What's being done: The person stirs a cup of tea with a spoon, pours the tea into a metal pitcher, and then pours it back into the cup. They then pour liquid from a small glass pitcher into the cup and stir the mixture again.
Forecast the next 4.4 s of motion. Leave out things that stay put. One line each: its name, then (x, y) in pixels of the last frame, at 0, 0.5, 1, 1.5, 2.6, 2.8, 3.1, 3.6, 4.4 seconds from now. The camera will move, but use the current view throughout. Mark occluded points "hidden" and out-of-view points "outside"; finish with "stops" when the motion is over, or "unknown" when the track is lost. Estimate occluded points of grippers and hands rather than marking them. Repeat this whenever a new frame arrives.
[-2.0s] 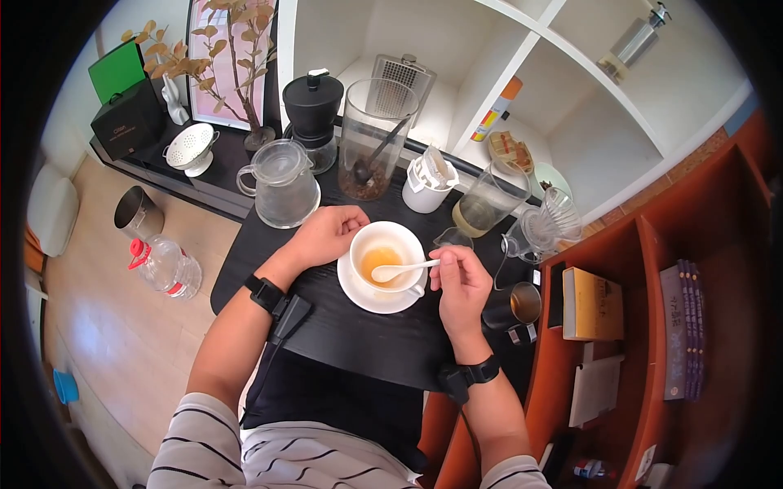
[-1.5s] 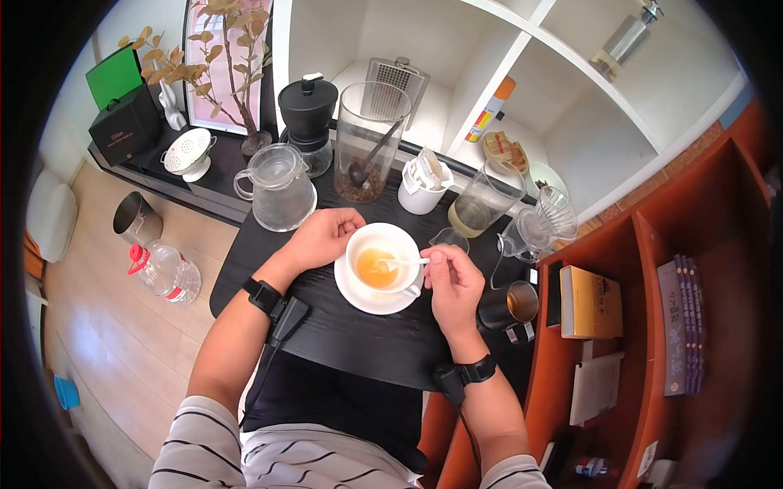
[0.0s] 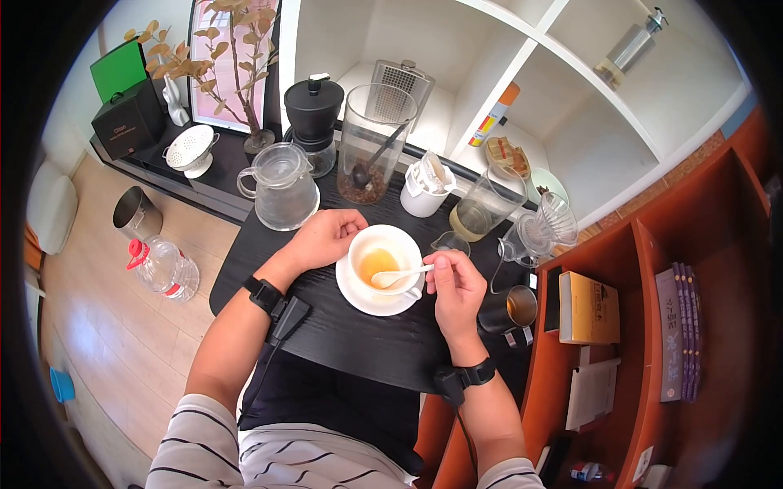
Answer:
small white spoon: (401, 274) (402, 270) (406, 257) (404, 258) (403, 266) (407, 258) (401, 274) (406, 266) (404, 275)

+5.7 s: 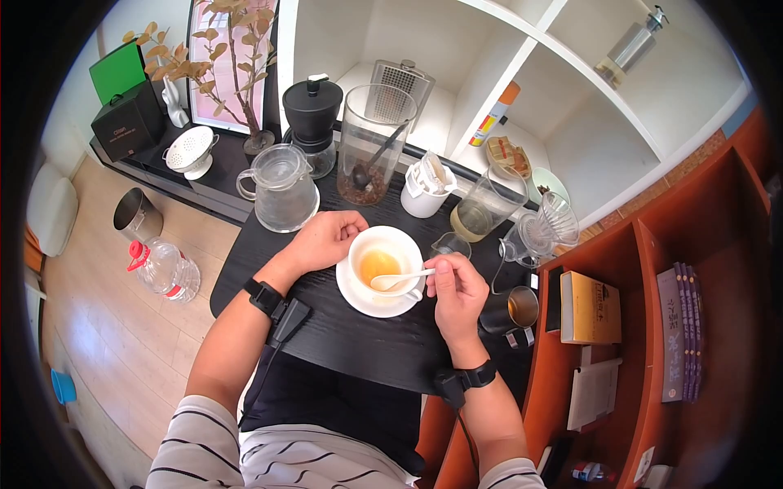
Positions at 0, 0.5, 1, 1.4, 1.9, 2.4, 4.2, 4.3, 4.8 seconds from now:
small white spoon: (401, 278) (401, 273) (407, 260) (403, 269) stops

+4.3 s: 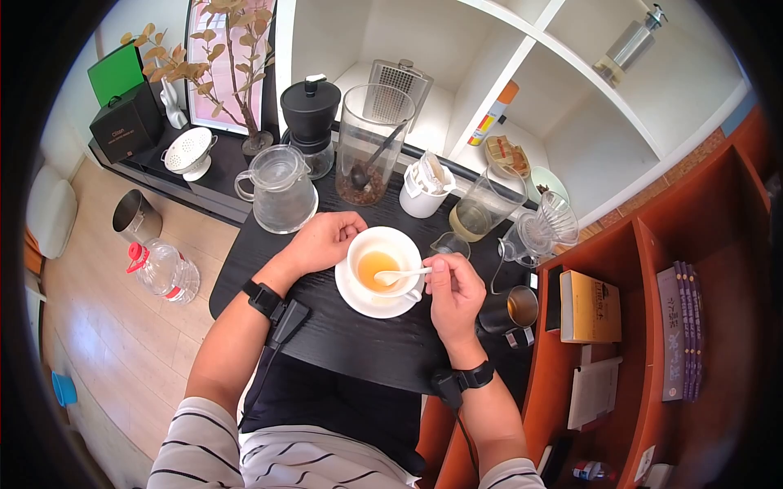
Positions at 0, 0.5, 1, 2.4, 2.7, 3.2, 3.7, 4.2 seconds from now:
small white spoon: (403, 274) (403, 273) (403, 276) (424, 277) (426, 278) (425, 276) (435, 262) (431, 273)

